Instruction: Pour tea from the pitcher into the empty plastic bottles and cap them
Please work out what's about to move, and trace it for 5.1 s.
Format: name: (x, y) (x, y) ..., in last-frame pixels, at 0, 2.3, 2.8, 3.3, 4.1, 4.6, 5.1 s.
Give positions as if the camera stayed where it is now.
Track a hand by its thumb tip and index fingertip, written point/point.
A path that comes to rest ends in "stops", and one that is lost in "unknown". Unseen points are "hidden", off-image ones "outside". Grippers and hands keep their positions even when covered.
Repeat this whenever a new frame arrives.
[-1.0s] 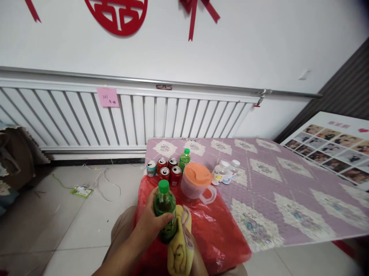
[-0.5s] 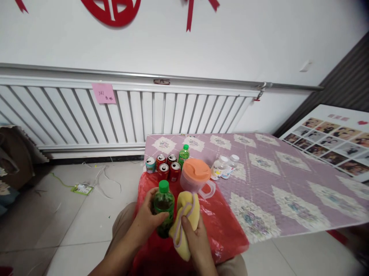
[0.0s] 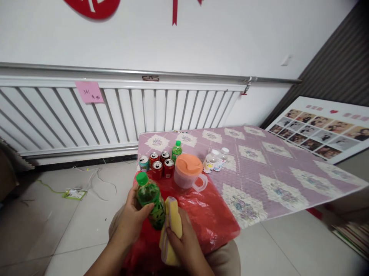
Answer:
green plastic bottle: (151, 201) (230, 169) stops
yellow cloth: (171, 230) (197, 219) stops
right hand: (170, 227)/(172, 206) (223, 174)/(228, 171) (224, 177)/(233, 173) (227, 190)/(229, 184) (214, 204)/(212, 200) stops

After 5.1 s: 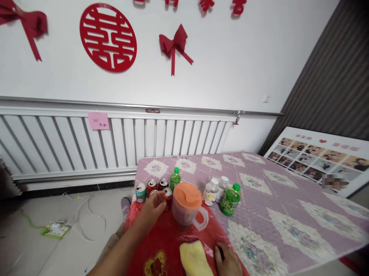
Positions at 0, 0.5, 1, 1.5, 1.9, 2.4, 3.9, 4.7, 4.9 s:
green plastic bottle: (175, 179) (175, 179) (175, 180) (169, 169) (150, 196) (147, 256) (154, 249) stops
green bottle cap: (176, 169) (176, 169) (176, 170) (164, 156) (141, 175) (149, 229) (154, 238) stops
left hand: (167, 201)/(166, 194) (178, 172)/(174, 165) (179, 171)/(177, 169) (167, 159)/(166, 157) (146, 181)/(146, 176) (152, 240)/(152, 229) (158, 261)/(156, 234) stops
right hand: (216, 247)/(214, 244) (215, 247)/(214, 245) (215, 246)/(214, 245) (214, 245)/(212, 245) (212, 244)/(211, 244) (197, 251)/(197, 243) (152, 241)/(152, 231) (150, 243)/(162, 219) (151, 243)/(160, 220)

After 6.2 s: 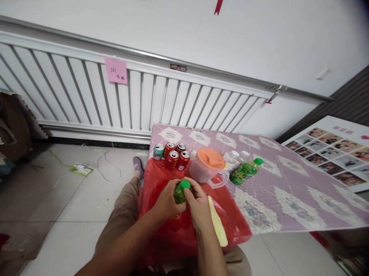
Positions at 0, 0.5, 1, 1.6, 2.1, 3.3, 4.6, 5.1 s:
green bottle cap: (185, 185) (186, 185) (214, 191) (231, 219) (226, 219) stops
right hand: (184, 188)/(184, 179) (184, 186)/(186, 179) (213, 191)/(212, 186) (230, 222)/(225, 216) (225, 223)/(220, 211) (226, 182)/(225, 178) (229, 172)/(221, 182) (228, 172)/(222, 182)

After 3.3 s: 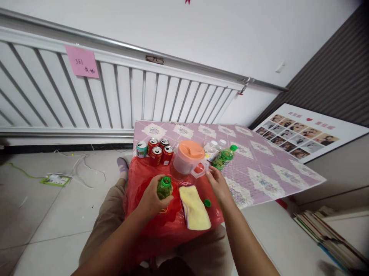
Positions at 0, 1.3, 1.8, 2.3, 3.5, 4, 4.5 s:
clear pitcher with orange lid: (189, 158) (189, 159) (190, 158) (191, 156) (215, 159) (204, 186) (199, 182)
right hand: (206, 170)/(206, 166) (208, 160)/(202, 170) (207, 161)/(203, 171) (208, 161)/(203, 168) (250, 158)/(253, 177) (237, 176)/(240, 193) (228, 170)/(234, 185)

